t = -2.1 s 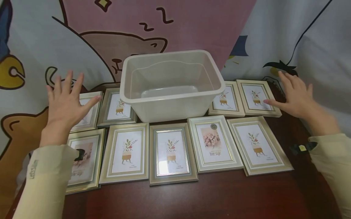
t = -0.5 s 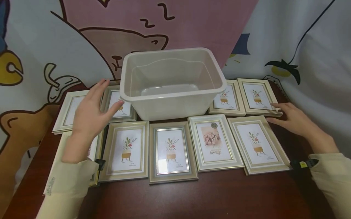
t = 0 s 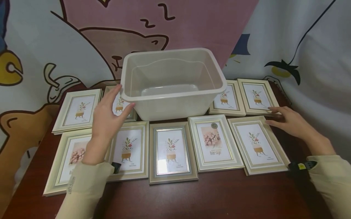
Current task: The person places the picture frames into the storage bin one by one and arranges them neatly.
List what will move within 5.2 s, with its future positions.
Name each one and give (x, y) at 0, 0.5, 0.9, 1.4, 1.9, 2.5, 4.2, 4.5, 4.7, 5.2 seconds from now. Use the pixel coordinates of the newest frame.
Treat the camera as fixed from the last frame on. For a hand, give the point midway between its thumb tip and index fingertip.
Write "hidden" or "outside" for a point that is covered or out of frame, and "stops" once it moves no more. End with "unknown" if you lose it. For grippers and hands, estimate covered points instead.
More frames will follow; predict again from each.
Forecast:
beige picture frame with potted plant print: (257, 144) (257, 144) (257, 144) (257, 145) (263, 140) (274, 134) hidden hidden hidden (258, 33)
right hand: (272, 116) (269, 119) (266, 120) (267, 121) (277, 115) (304, 105) unknown

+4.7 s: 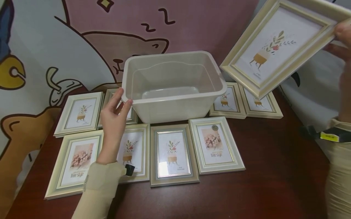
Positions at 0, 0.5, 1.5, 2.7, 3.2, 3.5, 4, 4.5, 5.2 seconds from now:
beige picture frame with potted plant print: hidden (256, 36) (206, 55) (207, 79) (208, 81) stops

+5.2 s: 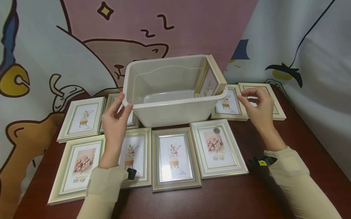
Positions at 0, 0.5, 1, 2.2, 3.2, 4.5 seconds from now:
white picture frame with pink roses print: (217, 147) (217, 147) (217, 147) (217, 148) (221, 146) (230, 136)
right hand: (245, 94) (244, 102) (238, 113) (231, 127) (238, 121) (262, 109)

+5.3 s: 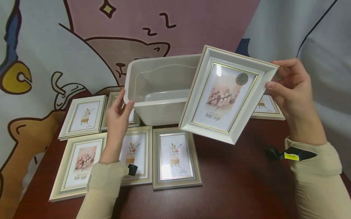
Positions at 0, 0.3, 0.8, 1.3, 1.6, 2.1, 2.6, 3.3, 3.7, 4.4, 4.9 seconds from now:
white picture frame with pink roses print: (223, 97) (223, 80) (218, 49) (216, 44) (212, 54) (204, 72) (204, 78) (203, 82) stops
right hand: (274, 75) (277, 59) (276, 38) (266, 40) (253, 49) (232, 65) (222, 76) (219, 81) (223, 82) (230, 101) (203, 122)

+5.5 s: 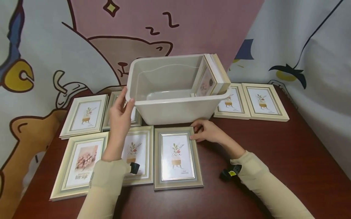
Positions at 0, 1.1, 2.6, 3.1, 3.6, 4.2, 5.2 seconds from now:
taupe and silver picture frame with potted plant print: (177, 157) (186, 148) (199, 57) (199, 47) (205, 50) (205, 71) (195, 82)
right hand: (194, 133) (210, 120) (261, 40) (255, 38) (251, 42) (227, 63) (211, 81)

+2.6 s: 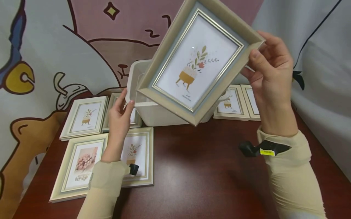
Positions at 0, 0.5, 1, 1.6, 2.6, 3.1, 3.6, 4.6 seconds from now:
taupe and silver picture frame with potted plant print: (198, 60) (198, 49) (204, 52) (204, 73) (195, 83) stops
right hand: (258, 43) (253, 40) (249, 44) (226, 65) (210, 83) (207, 85) (207, 84) (210, 83)

